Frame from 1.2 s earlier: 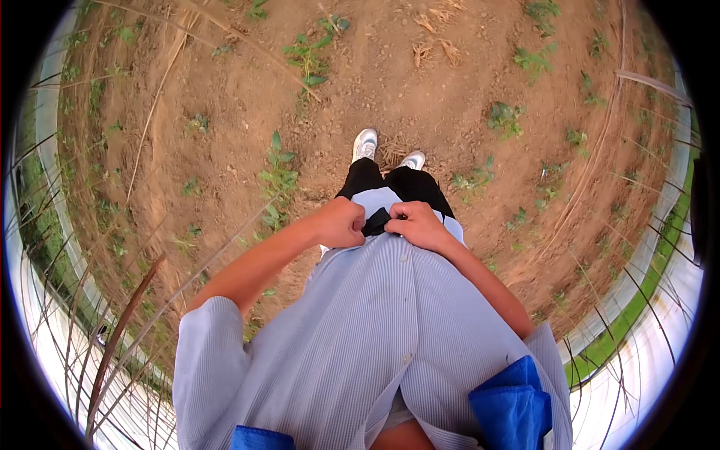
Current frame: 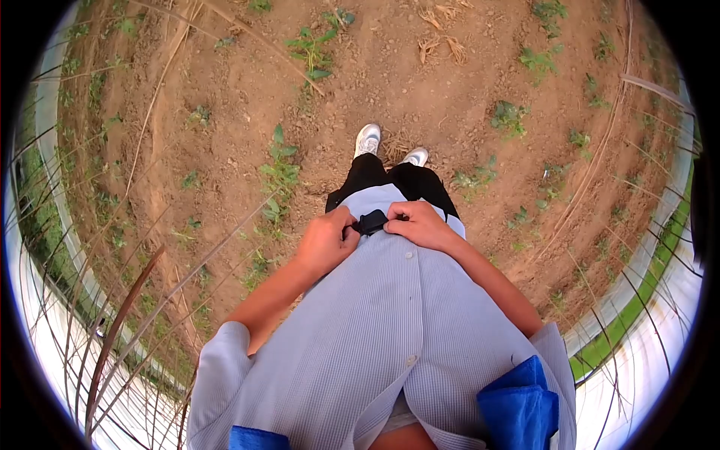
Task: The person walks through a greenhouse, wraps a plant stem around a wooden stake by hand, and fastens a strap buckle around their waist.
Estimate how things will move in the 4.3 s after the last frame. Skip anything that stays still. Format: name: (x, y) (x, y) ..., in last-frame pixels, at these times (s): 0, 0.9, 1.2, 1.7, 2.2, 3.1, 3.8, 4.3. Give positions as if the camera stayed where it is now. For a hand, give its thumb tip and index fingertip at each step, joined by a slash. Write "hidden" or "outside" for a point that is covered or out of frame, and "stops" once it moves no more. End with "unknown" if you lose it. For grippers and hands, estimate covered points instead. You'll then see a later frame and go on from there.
black strap with plastic buckle: (372, 222) (362, 220) (359, 236) (374, 232) (375, 231) (383, 227) (396, 224) (408, 208)
left hand: (349, 230)/(350, 227) (348, 233)/(358, 223) (340, 242)/(347, 236) (350, 240)/(350, 235) (338, 241)/(349, 219) (379, 243)/(383, 221) (389, 233)/(391, 216) (404, 218)/(404, 202)
right hand: (388, 228)/(394, 225) (387, 233)/(377, 208) (384, 231)/(376, 214) (375, 248)/(371, 224) (384, 238)/(383, 224) (384, 238)/(383, 224) (412, 208)/(411, 203) (424, 189)/(422, 184)

